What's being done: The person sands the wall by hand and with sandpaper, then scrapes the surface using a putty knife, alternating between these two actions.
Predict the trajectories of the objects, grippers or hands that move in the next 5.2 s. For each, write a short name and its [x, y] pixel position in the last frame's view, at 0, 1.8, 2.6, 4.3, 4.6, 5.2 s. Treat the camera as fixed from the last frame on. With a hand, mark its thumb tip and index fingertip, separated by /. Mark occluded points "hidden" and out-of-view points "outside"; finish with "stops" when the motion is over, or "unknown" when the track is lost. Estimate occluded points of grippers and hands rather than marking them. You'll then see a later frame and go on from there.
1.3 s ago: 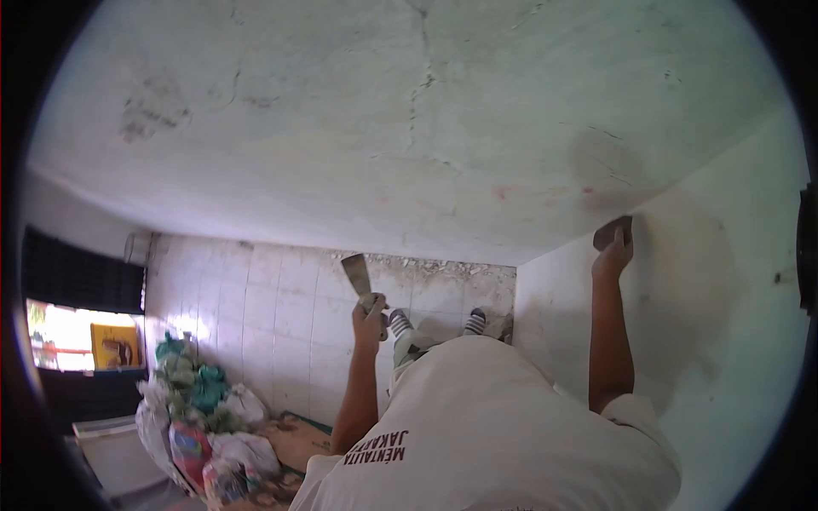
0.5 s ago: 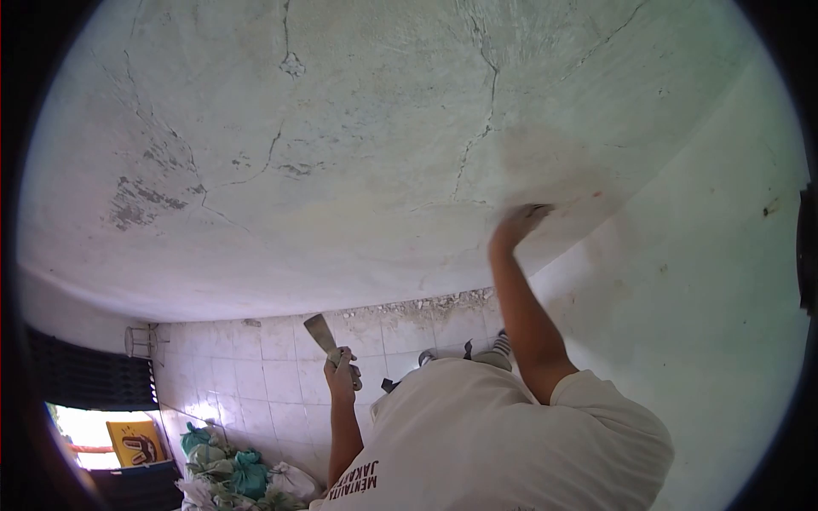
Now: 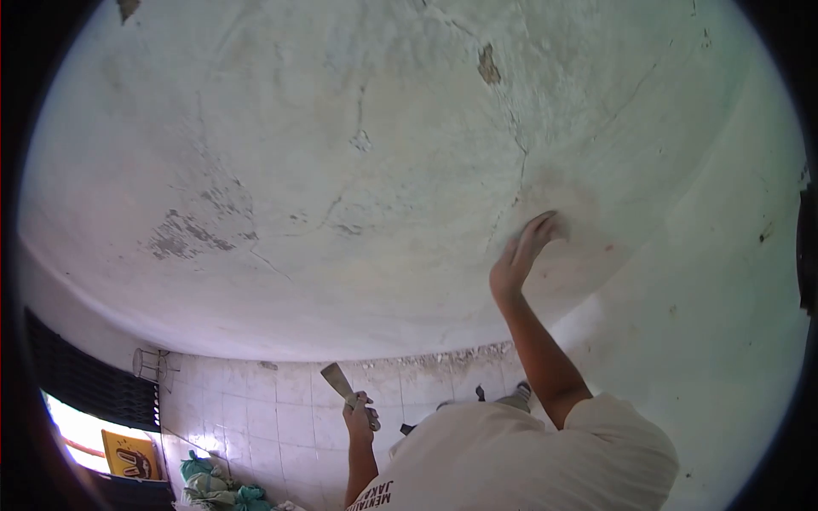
metal putty knife: [348, 393] hidden [374, 424] [374, 456] [340, 462] [306, 445]
brown sandpaper piece: [550, 227] hidden [559, 241] [551, 165] [499, 239] [320, 279]

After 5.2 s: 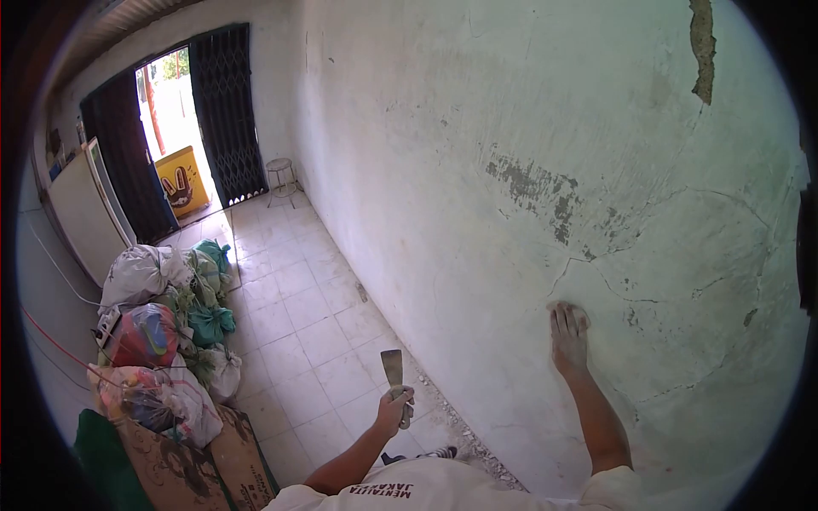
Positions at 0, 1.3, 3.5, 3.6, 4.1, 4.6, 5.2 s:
metal putty knife: [396, 386] [428, 207] hidden [440, 152] [435, 163] [424, 161] [361, 209]
brown sandpaper piece: [569, 319] [670, 377] [638, 142] [555, 143] [505, 74] outside [436, 35]
left hand: [411, 391]/[411, 392] [441, 212]/[432, 221] [447, 165]/[447, 172] [447, 167]/[447, 172] [445, 169]/[445, 172] [427, 169]/[423, 175] [367, 216]/[365, 226]
right hand: [561, 338]/[558, 315] [672, 369]/[688, 369] [600, 155]/[609, 127] [566, 162]/[562, 129] [513, 81]/[507, 61] outside [439, 49]/[431, 35]

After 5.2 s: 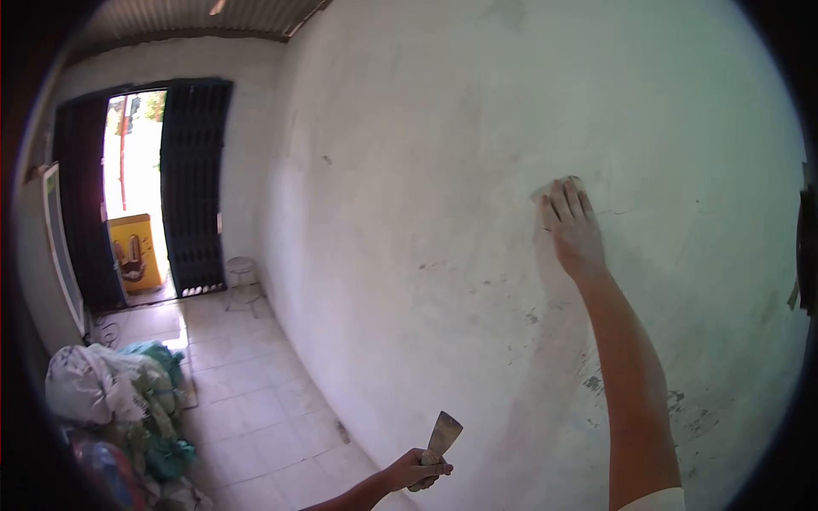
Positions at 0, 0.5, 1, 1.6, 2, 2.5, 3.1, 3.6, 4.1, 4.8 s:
metal putty knife: [435, 451] [304, 442] [273, 369] [255, 310] [231, 300] [210, 257] [216, 227] [204, 221] [191, 208] [216, 199]
brown sandpaper piece: [560, 199] [620, 142] [512, 164] [404, 194] [269, 282] [243, 259] [249, 236] [237, 225] [227, 214] [251, 178]
left hand: [450, 466]/[444, 473] [323, 456]/[325, 464] unknown
right hand: [560, 222]/[551, 195] [621, 152]/[620, 127] unknown

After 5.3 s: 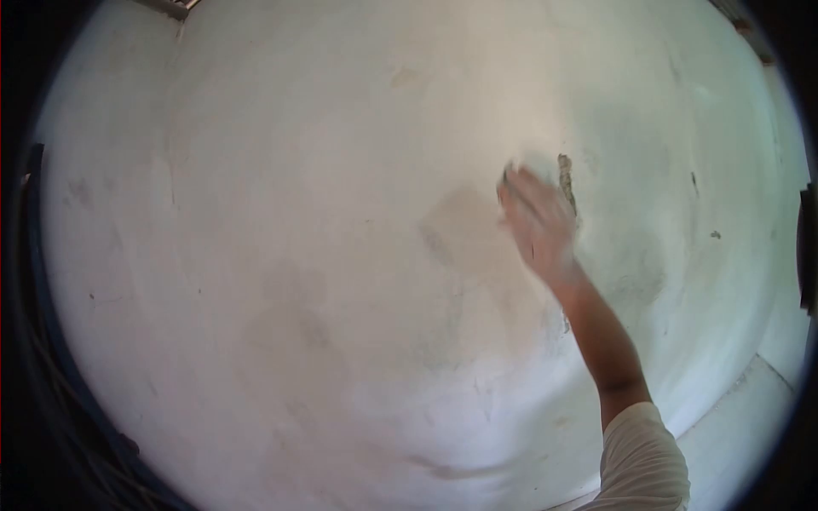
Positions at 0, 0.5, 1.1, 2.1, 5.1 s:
metal putty knife: outside outside outside [582, 466] hidden
brown sandpaper piece: [458, 374] [479, 230] outside [613, 464] hidden

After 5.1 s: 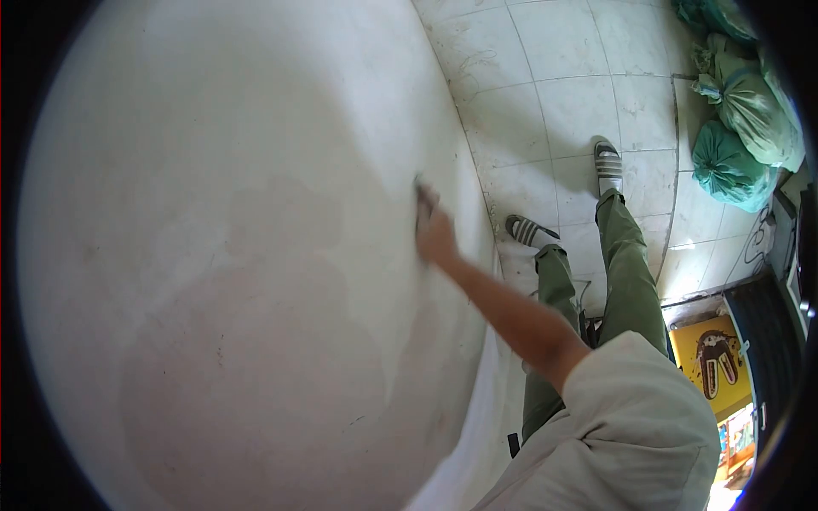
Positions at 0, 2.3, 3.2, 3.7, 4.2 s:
metal putty knife: hidden hidden outside [565, 376] [622, 133]
brown sandpaper piece: hidden hidden outside [483, 421] [632, 203]

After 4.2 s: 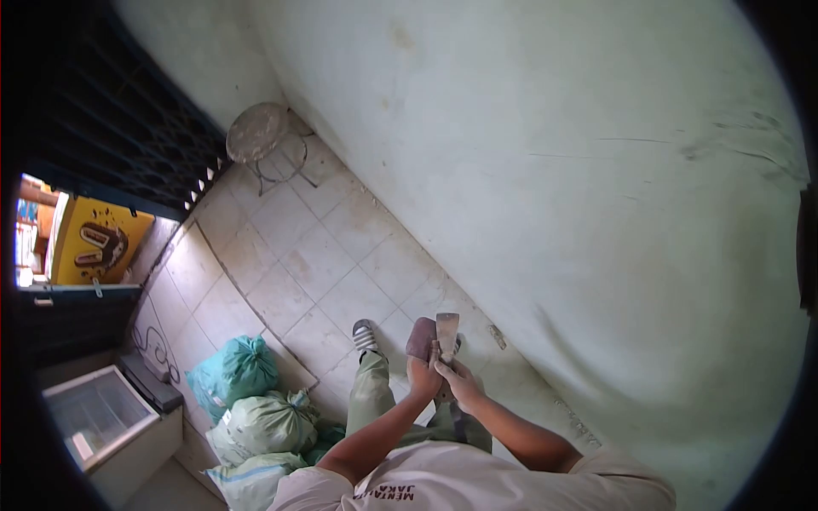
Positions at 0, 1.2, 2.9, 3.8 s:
brown sandpaper piece: [422, 339] [475, 230] [446, 208] [471, 230]
left hand: [434, 343]/[432, 340] [485, 235]/[463, 218] [473, 225]/[456, 212] [479, 237]/[467, 219]
right hand: [440, 364]/[436, 363] [479, 379]/[486, 372] unknown

